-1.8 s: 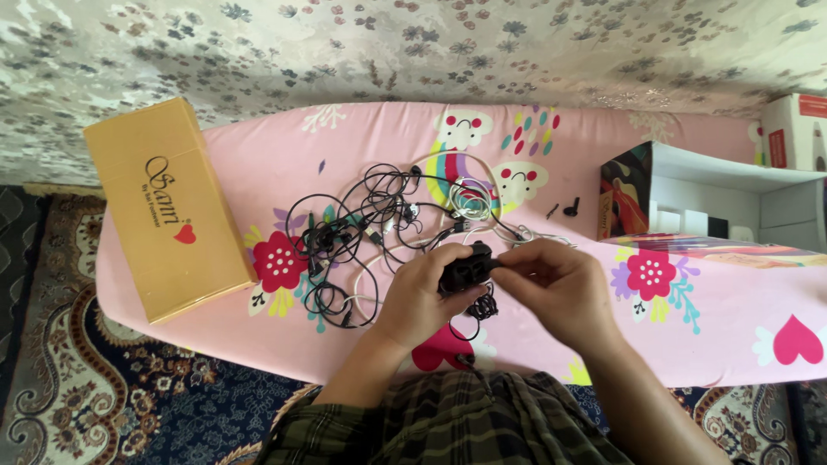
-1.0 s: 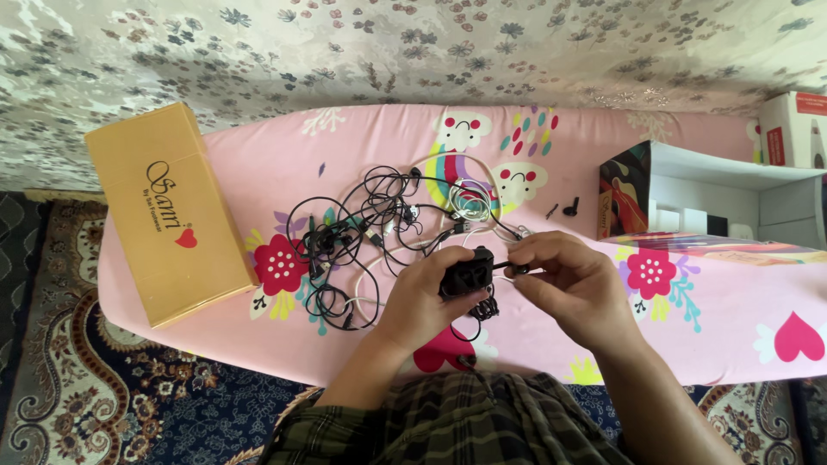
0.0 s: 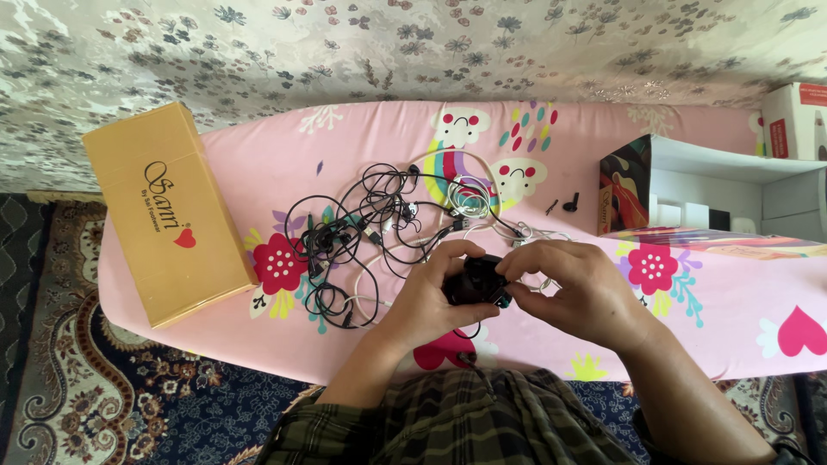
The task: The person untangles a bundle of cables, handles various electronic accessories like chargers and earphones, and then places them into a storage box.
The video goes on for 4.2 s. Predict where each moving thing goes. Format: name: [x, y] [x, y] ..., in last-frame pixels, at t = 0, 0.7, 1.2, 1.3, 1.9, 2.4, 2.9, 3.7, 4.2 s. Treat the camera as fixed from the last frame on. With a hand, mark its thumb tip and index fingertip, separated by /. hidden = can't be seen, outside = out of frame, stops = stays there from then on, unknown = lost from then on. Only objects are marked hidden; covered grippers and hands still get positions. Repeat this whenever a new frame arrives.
black earbud charging case: [476, 279] [475, 273] [456, 263] [454, 260] [455, 267] [452, 260] [512, 239] [492, 225] [487, 221]
black case with green band: [485, 293] [485, 293] [467, 279] hidden hidden hidden [463, 266] [451, 231] [452, 227]
black wireless earbud: [571, 204] [571, 204] [563, 190] [538, 208] [463, 266] hidden hidden hidden hidden
left hand: [495, 315]/[479, 252] [489, 307]/[469, 246] [477, 288]/[448, 240] [475, 281]/[446, 239] [469, 283]/[458, 244] [475, 287]/[443, 227] [475, 288]/[450, 225] [472, 240]/[466, 211] [471, 239]/[465, 207]
right hand: [514, 293]/[511, 271] [603, 203]/[597, 182] [555, 197]/[552, 180] [537, 221]/[537, 200] [474, 281]/[471, 259] [509, 267]/[494, 249] [521, 250]/[521, 224] [489, 237]/[506, 207] [490, 236]/[502, 211]

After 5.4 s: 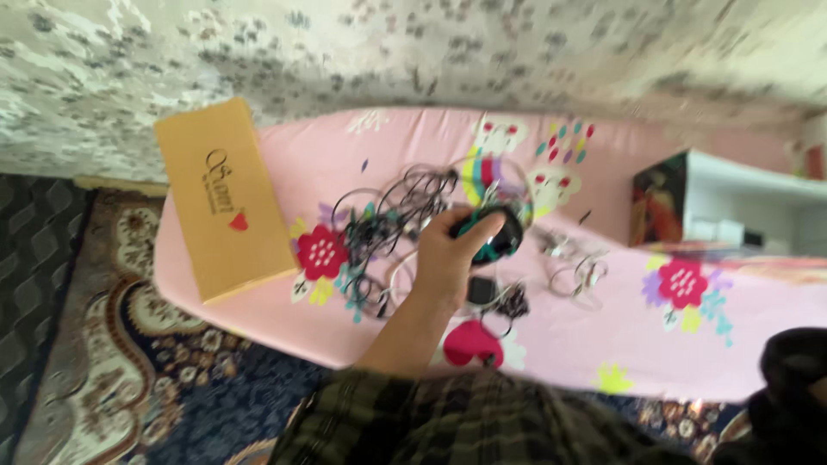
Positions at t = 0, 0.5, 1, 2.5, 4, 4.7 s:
black earbud charging case: [498, 227] [508, 210] [515, 201] [511, 242] [509, 210] [499, 237]
black case with green band: [483, 238] [492, 221] [496, 210] [503, 242] [504, 216] [490, 238]
left hand: [497, 222]/[490, 217] [495, 217]/[485, 204] [506, 206]/[499, 187] [516, 262]/[516, 212] [510, 228]/[504, 187] [497, 217]/[503, 213]
right hand: [630, 241]/[634, 179] [631, 194]/[628, 136] [534, 207]/[535, 178] [529, 234]/[535, 222] [510, 280]/[508, 269] [503, 251]/[513, 226]

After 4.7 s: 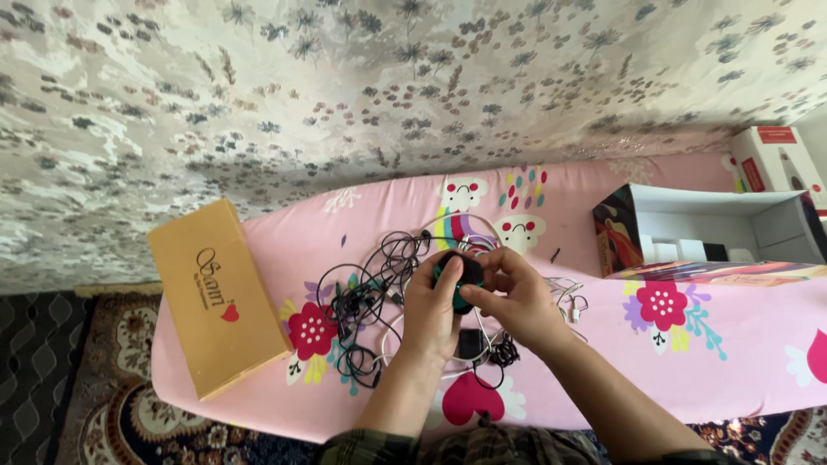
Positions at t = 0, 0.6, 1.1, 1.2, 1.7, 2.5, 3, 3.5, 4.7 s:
black earbud charging case: [463, 278] [472, 277] [488, 284] [506, 276] [689, 260] [768, 252] [758, 263] stops
black case with green band: [455, 280] [469, 275] [485, 281] [503, 275] [688, 259] [767, 251] [758, 264] stops
left hand: [458, 260]/[464, 254] [453, 258]/[462, 268] [481, 268]/[485, 259] [508, 268]/[504, 256] [692, 265]/[694, 230] [777, 255]/[763, 243] [760, 254]/[746, 250] [710, 251]/[714, 254] [662, 285]/[659, 262]
right hand: [468, 292]/[475, 265] [495, 269]/[477, 266] [508, 274]/[498, 264] [524, 282]/[521, 258] [713, 307]/[728, 269] [794, 268]/[794, 249] [802, 264]/[776, 251] [802, 266]/[776, 253] [809, 258]/[773, 252]

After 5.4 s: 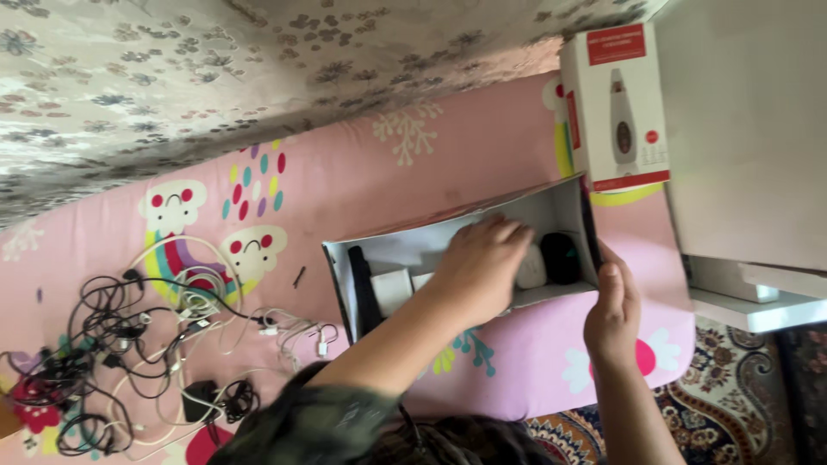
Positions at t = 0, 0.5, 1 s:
left hand: [502, 268]/[528, 233] [503, 301]/[536, 251] [143, 392]/[114, 360]
right hand: [614, 266]/[596, 243] [608, 263]/[611, 236] [373, 308]/[354, 280]

